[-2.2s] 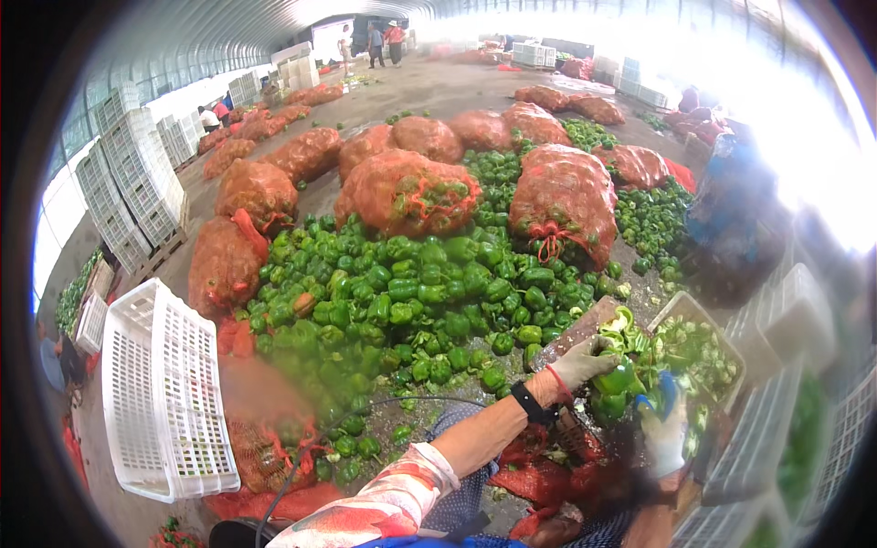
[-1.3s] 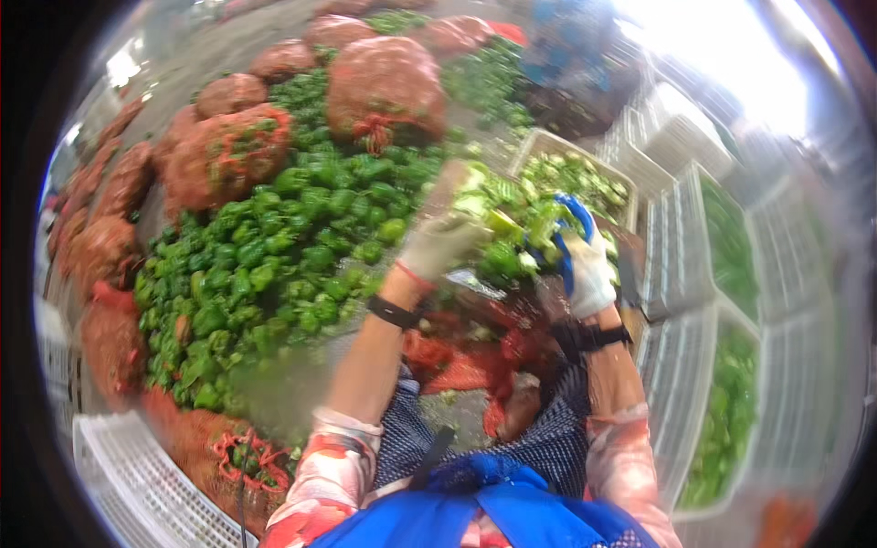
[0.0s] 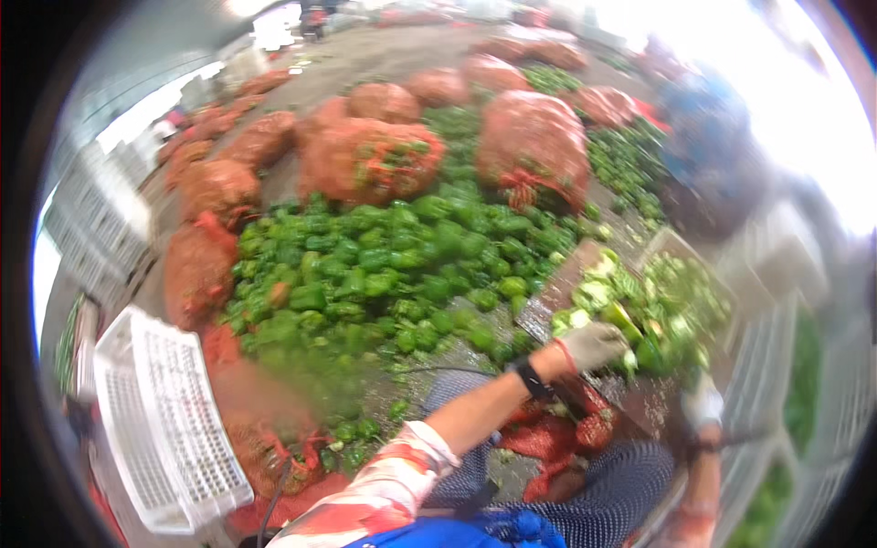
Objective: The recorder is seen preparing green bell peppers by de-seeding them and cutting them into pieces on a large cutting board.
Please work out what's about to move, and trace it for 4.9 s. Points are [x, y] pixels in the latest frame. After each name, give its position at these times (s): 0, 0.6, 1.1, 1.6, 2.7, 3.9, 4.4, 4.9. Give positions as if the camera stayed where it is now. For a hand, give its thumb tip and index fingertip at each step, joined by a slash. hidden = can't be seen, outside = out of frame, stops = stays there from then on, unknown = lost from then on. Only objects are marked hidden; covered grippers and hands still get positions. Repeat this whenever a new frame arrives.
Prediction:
green pepper piece: hidden hidden hidden hidden [671, 352] [638, 338] [629, 345] [665, 362]
left hand: [622, 345]/[622, 344] [649, 357]/[652, 342] [622, 316]/[627, 295] [630, 340]/[648, 311] [664, 346]/[672, 340] [636, 345]/[644, 326] [638, 335]/[648, 306] [663, 341]/[671, 322]
right hand: [682, 390]/[698, 364] [680, 375]/[685, 351] [603, 347]/[623, 328] [635, 364]/[639, 347] [710, 375]/[708, 356] [643, 362]/[651, 348] [650, 373]/[648, 357] [677, 368]/[682, 339]

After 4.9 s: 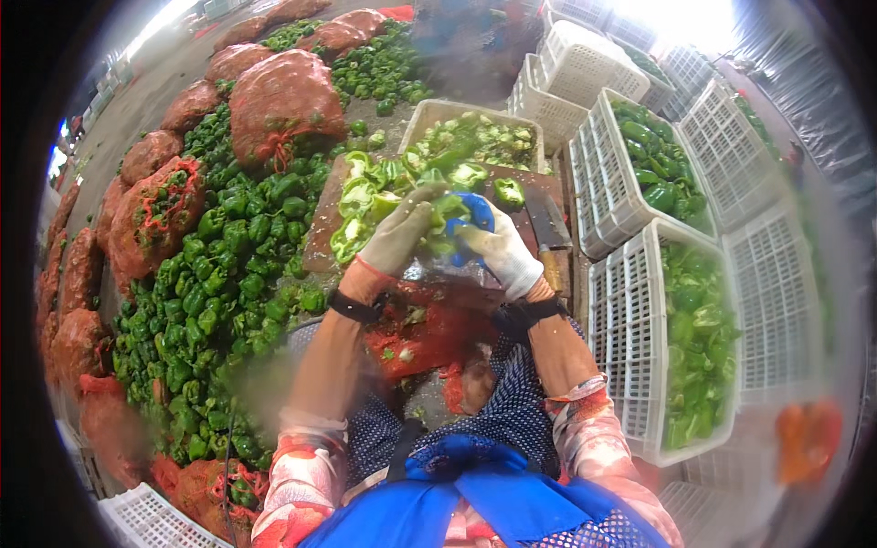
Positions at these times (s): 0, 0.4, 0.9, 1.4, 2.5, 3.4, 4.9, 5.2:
green pepper piece: [447, 219] [542, 211] hidden hidden hidden hidden hidden hidden
green pepper piece: hidden [439, 215] [439, 215] [439, 215] [421, 201] [440, 229] [561, 188] hidden
left hand: [427, 202]/[435, 179] [400, 198]/[398, 155] [369, 183]/[377, 156] [414, 183]/[424, 163] [431, 206]/[423, 175] [451, 254]/[446, 189] [408, 195]/[416, 171] [387, 197]/[396, 175]
right hand: [459, 218]/[454, 188] [568, 223]/[571, 198] [571, 213]/[574, 200] [499, 192]/[506, 180] [436, 218]/[441, 184] [476, 214]/[462, 203] [593, 203]/[586, 187] [715, 343]/[728, 332]

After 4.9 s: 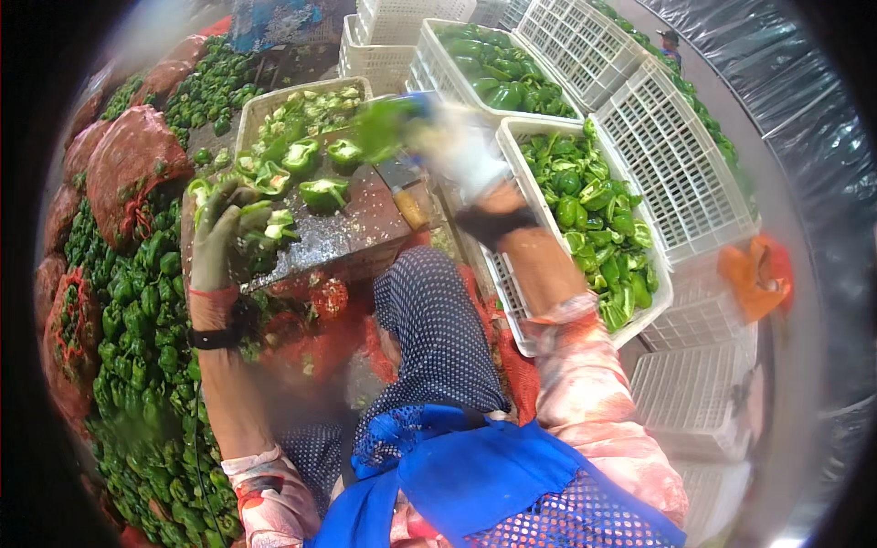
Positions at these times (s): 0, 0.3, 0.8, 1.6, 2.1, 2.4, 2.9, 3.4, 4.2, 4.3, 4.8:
large green pepper half: [323, 196] [323, 196] [323, 193] [236, 217] [233, 233] [254, 234] [270, 243] [262, 239] [268, 242] [277, 252] [270, 250]
left hand: [239, 203]/[242, 176] [220, 215]/[224, 189] [231, 204]/[237, 184] [211, 196]/[217, 181] [208, 207]/[229, 187] [240, 211]/[251, 192] [268, 220]/[268, 203] [260, 220]/[262, 197] [276, 233]/[264, 205] [282, 245]/[273, 219] [264, 230]/[263, 224]
right hand: [421, 128]/[412, 116] [616, 218]/[627, 204] [349, 195]/[352, 171] [251, 244]/[227, 181] [248, 258]/[226, 214] [259, 257]/[237, 218] [275, 266]/[264, 251] [287, 241]/[257, 231] [296, 253]/[277, 237] [299, 262]/[283, 245] [280, 257]/[278, 243]

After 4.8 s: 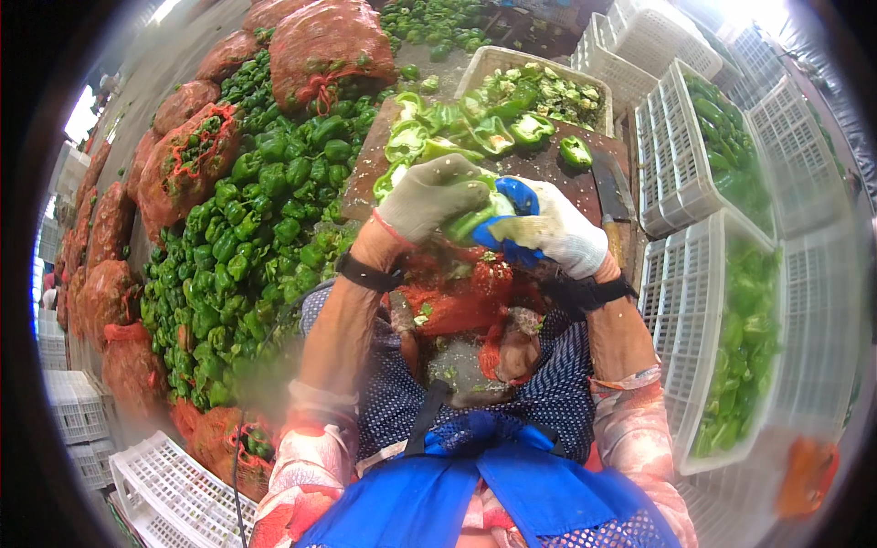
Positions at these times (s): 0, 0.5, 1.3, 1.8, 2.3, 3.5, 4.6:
large green pepper half: [477, 210] [478, 202] [478, 210] [478, 211] [491, 210] [435, 181] hidden
left hand: [482, 188]/[481, 179] [488, 174]/[481, 167] [485, 176]/[478, 173] [488, 170]/[483, 169] [490, 169]/[483, 166] [436, 152]/[451, 110] [437, 122]/[463, 112]
right hand: [488, 225]/[490, 209] [484, 208]/[487, 191] [476, 239]/[489, 176] [492, 192]/[488, 175] [505, 171]/[493, 185] [538, 171]/[535, 146] [774, 312]/[780, 297]

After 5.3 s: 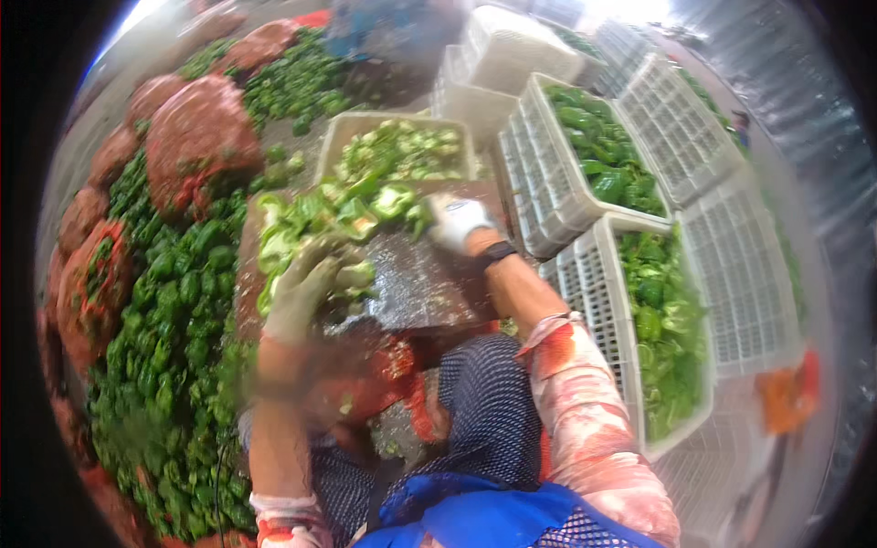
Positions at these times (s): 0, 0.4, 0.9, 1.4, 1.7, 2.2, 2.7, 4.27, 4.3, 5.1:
small green pepper half: [419, 215] [351, 253] [325, 284] [332, 281] [339, 280] [661, 250] hidden hidden hidden hidden
green pepper piece: hidden hidden hidden hidden hidden hidden [386, 203] [321, 240] [324, 241] [332, 287]
left hand: [320, 259]/[330, 239] [353, 271]/[349, 230] [308, 271]/[325, 244] [346, 276]/[344, 248] [316, 243]/[329, 225] [236, 245]/[250, 213] [261, 258]/[272, 232] [300, 246]/[309, 217] [302, 248]/[310, 217] [322, 273]/[334, 256]
right hand: [422, 230]/[422, 209] [360, 280]/[367, 247] [335, 314]/[318, 290] [364, 301]/[357, 283] [368, 292]/[371, 236] [640, 239]/[648, 215] [396, 214]/[402, 191] [327, 284]/[321, 238] [329, 285]/[320, 240] [321, 319]/[317, 306]

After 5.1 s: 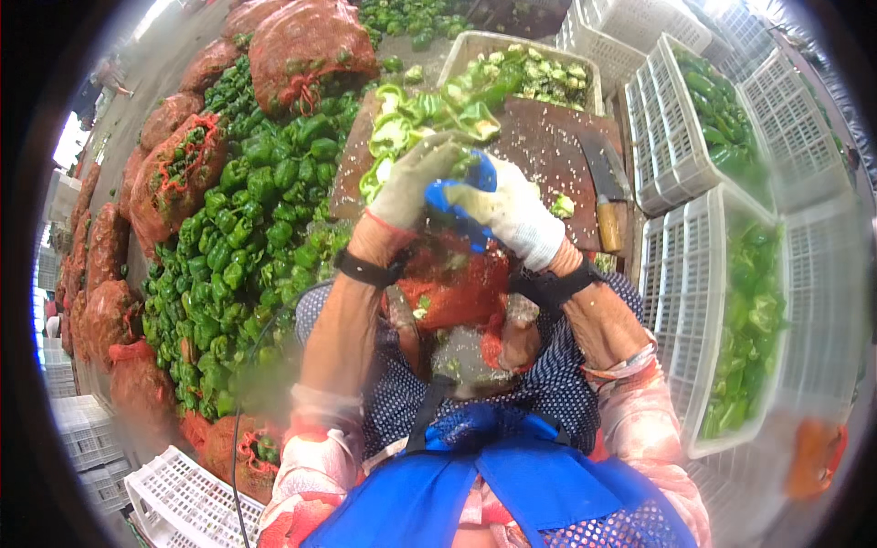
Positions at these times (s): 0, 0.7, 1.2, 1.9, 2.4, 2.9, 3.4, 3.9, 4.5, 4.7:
green pepper chunk: hidden [409, 185] [428, 172] hidden hidden hidden hidden hidden hidden hidden
left hand: [454, 151]/[468, 139] [394, 133]/[428, 118] [425, 162]/[429, 122] [404, 125]/[418, 105] [471, 140]/[484, 129] [453, 140]/[462, 132] [441, 138]/[450, 125] [422, 143]/[428, 121] [421, 147]/[435, 123] [410, 140]/[418, 115]
right hand: [445, 188]/[441, 179] [492, 192]/[495, 146] [455, 169]/[448, 153] [791, 303]/[792, 306] [751, 247]/[754, 247] [767, 238]/[766, 236] [776, 245]/[773, 242] [757, 274]/[764, 265] [740, 340]/[752, 332] [738, 340]/[750, 328]

